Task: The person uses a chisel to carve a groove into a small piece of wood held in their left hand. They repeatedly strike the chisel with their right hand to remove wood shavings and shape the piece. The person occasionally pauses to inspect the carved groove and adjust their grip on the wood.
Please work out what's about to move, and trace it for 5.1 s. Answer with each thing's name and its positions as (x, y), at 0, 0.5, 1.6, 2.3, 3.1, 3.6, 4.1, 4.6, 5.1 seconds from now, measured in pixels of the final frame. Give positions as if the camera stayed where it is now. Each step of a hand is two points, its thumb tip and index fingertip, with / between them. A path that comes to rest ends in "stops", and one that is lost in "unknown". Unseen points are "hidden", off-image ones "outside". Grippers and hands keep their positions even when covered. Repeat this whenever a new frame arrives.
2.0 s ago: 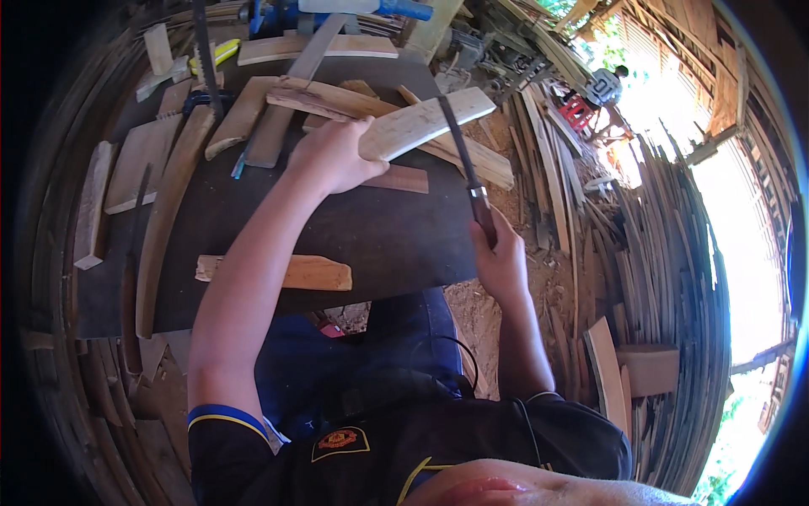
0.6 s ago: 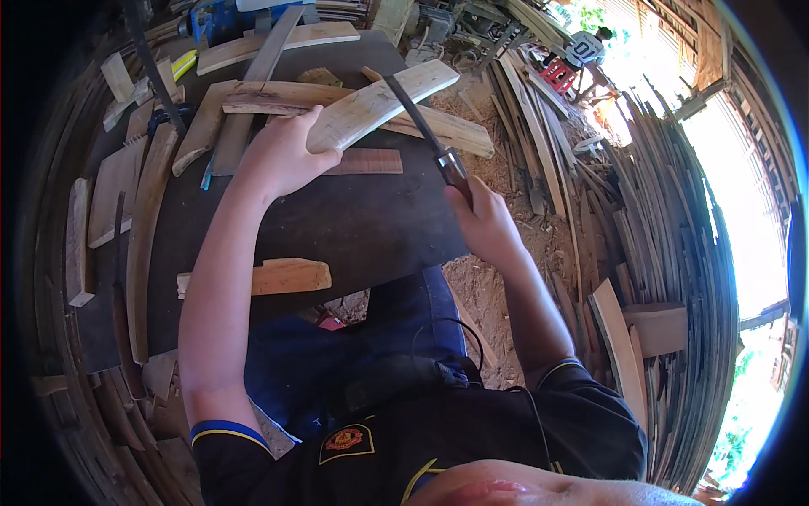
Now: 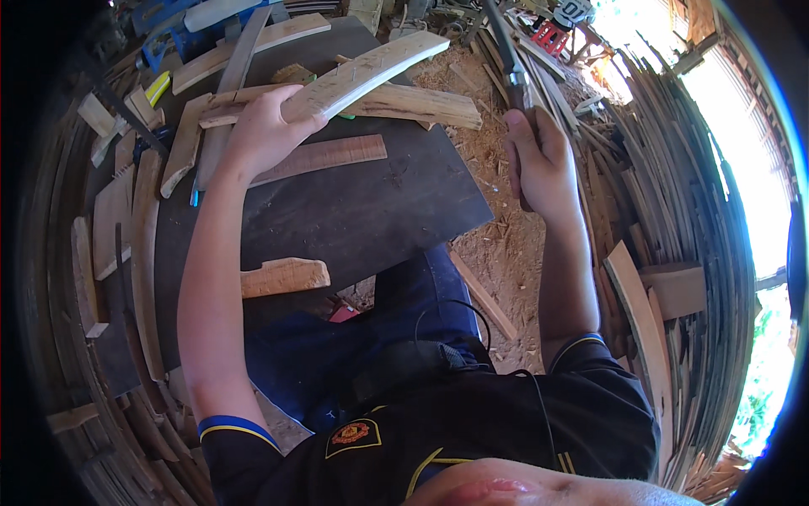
pale notched wooden board: (365, 72) (380, 78) (380, 78) (380, 78) (379, 79) (378, 80) (379, 79) (383, 78) (376, 81)
long blade with wooden handle: (513, 67) (463, 97) (445, 127) (442, 118) (480, 74) (436, 126) (589, 74) (466, 102) (457, 111)
left hand: (324, 120)/(298, 88) (345, 127)/(320, 89) (345, 129)/(324, 85) (344, 130)/(322, 85) (341, 131)/(320, 88) stops
right hand: (506, 120)/(509, 139) (469, 148)/(482, 158) (466, 152)/(474, 169) (459, 147)/(470, 162) (476, 127)/(484, 143) (455, 157)/(471, 166) (559, 82)/(534, 108) (470, 146)/(481, 162) (480, 142)/(493, 153)

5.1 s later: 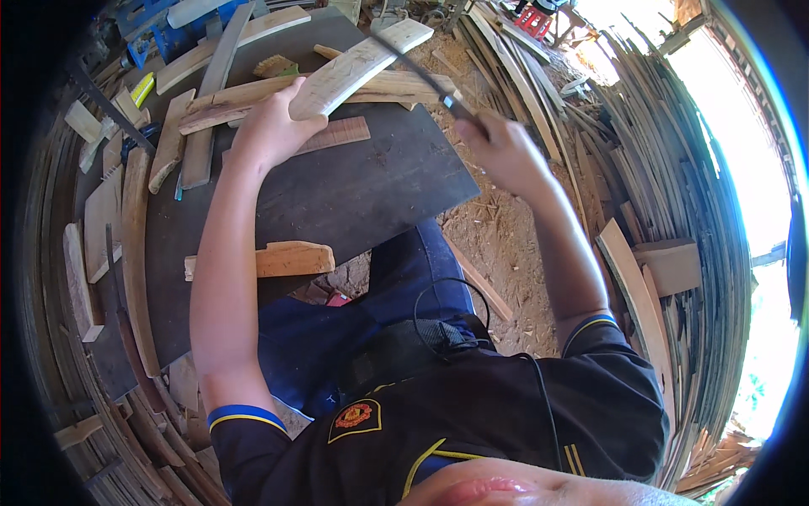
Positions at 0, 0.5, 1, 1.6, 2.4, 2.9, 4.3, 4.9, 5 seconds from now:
long blade with wooden handle: (439, 90) (440, 102) (454, 104) (543, 52) (509, 42) (459, 90) (468, 86) (527, 32) (546, 32)
right hand: (463, 119)/(478, 130) (462, 130)/(476, 136) (465, 139)/(479, 148) (499, 95)/(507, 107) (478, 86)/(489, 105) (477, 96)/(493, 111) (480, 109)/(487, 126) (519, 70)/(520, 90) (515, 68)/(519, 88)

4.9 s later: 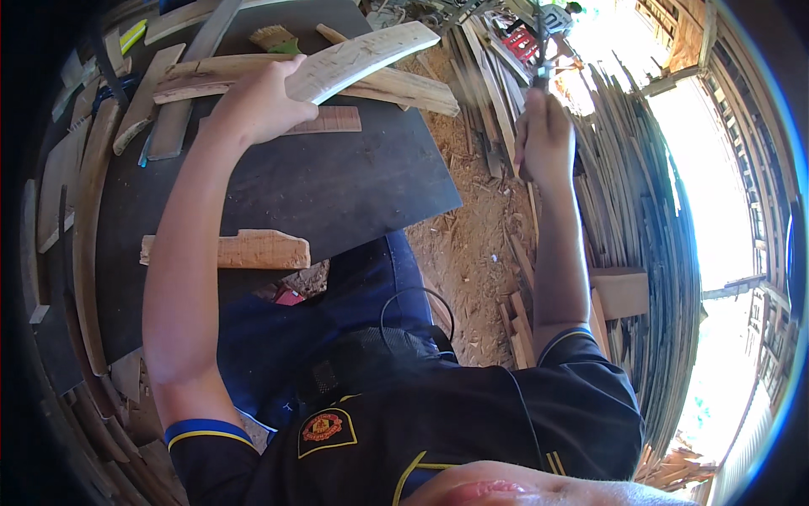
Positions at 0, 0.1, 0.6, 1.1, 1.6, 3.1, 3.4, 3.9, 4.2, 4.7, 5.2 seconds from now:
pale notched wooden board: (360, 57) (366, 57) (363, 57) (356, 57) (361, 49) (404, 29) (464, 153) (423, 182) (437, 110) (416, 83) (393, 84)
long blade with wooden handle: (542, 61) (560, 65) (548, 61) (458, 123) (436, 127) (489, 134) (581, 182) (542, 182) (566, 179) (498, 173) (434, 198)
left hand: (307, 112)/(302, 55) (309, 111)/(303, 54) (307, 112)/(300, 55) (312, 96)/(301, 62) (299, 75)/(294, 78) (326, 98)/(313, 50) (308, 174)/(335, 103) (286, 185)/(331, 124) (310, 76)/(302, 49) (373, 134)/(360, 139) (424, 142)/(394, 155)
right hand: (527, 95)/(519, 114) (522, 91)/(518, 111) (517, 92)/(515, 115) (465, 152)/(446, 175) (440, 158)/(416, 176) (458, 146)/(451, 162) (575, 187)/(553, 190) (532, 213)/(521, 208) (545, 189)/(531, 188) (488, 164)/(477, 165) (427, 168)/(417, 170)

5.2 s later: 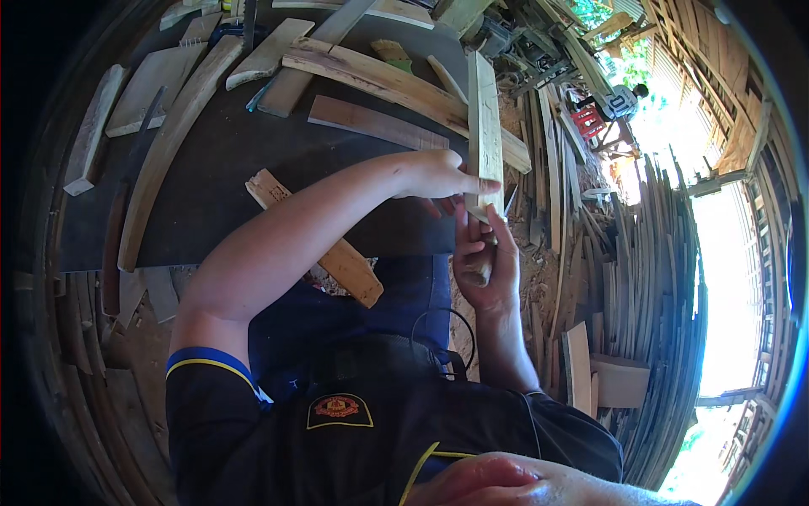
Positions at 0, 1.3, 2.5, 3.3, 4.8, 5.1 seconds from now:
pale notched wooden board: (484, 129) (444, 92) (412, 96) (442, 99) (443, 134) (453, 137)
long blade with wooden handle: (490, 237) (489, 225) (558, 253) (562, 225) (536, 276) (510, 268)
long brown wooden plank: (411, 94) (411, 94) (411, 94) (449, 179) (452, 206) (433, 193)
left hand: (499, 186)/(466, 191) (377, 66)/(373, 80) (334, 57)/(331, 62) (396, 104)/(357, 79) (382, 146)/(370, 107) (387, 157)/(392, 107)
right hand: (493, 209)/(483, 208) (451, 243)/(453, 247) (523, 262)/(526, 266) (530, 232)/(528, 234) (485, 306)/(500, 305) (476, 297)/(475, 288)

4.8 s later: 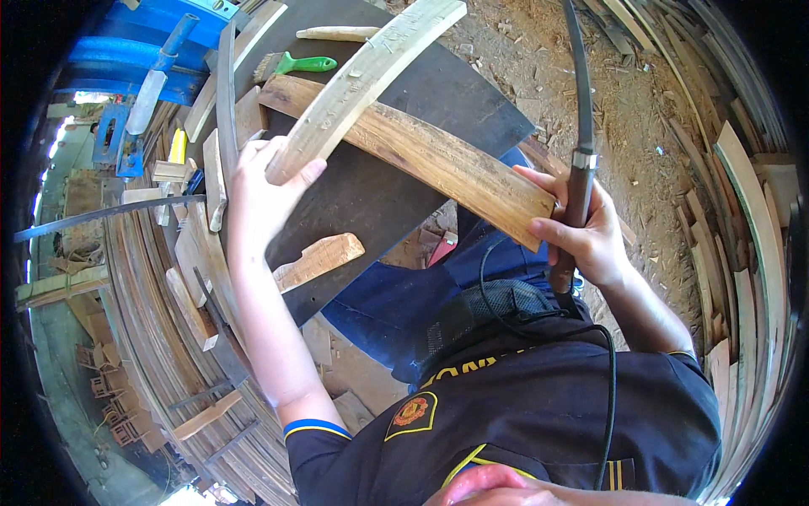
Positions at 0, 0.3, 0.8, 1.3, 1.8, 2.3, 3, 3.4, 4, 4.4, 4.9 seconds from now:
pale notched wooden board: (359, 83) (366, 76) (367, 75) (361, 79) (357, 83) (354, 83) (348, 90) stops
long blade with wooden handle: (585, 138) (553, 143) (492, 96) (596, 6) (563, 8) (537, 39) hidden outside hidden (517, 14) hidden
long brown wooden plank: (410, 149) (392, 147) (375, 164) stops
left hand: (317, 163)/(287, 142) (331, 163)/(298, 123) (346, 154)/(310, 118) (348, 155)/(307, 119) (349, 153)/(307, 117) (348, 153)/(307, 118) (348, 151)/(309, 117) (349, 150)/(313, 116) (344, 150)/(309, 119) stops
right hand: (532, 223)/(562, 203) (527, 211)/(530, 191) (525, 144)/(522, 109) (576, 81)/(565, 41) (596, 91)/(574, 63) (555, 97)/(570, 111) unknown

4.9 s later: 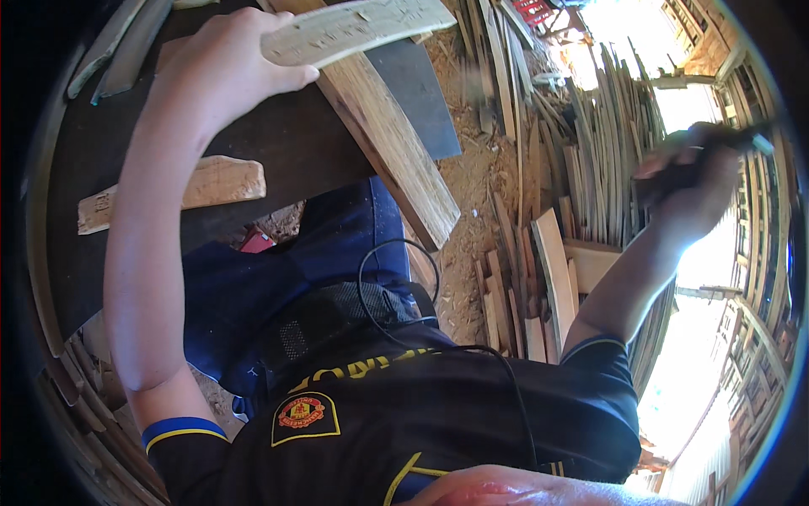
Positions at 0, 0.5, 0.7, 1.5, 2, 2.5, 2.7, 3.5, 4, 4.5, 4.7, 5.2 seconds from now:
pale notched wooden board: (358, 24) (350, 23) (361, 23) (348, 28) (346, 27) (335, 29) (345, 29) (348, 28) (338, 31) (343, 33) (356, 27) (355, 27)
long blade with wooden handle: (748, 137) (544, 85) (492, 93) (591, 71) (682, 99) (565, 71) (489, 94) (552, 73) (651, 98) (569, 94) (467, 112) (451, 69)
right hand: (714, 151)/(669, 138) (534, 138)/(524, 158) (500, 140)/(498, 161) (567, 128)/(556, 155) (675, 134)/(626, 145) (548, 117)/(536, 144) (492, 141)/(492, 159) (530, 130)/(514, 150) (602, 141)/(558, 161) (519, 142)/(508, 156) (481, 153)/(484, 170) (485, 107)/(480, 129)

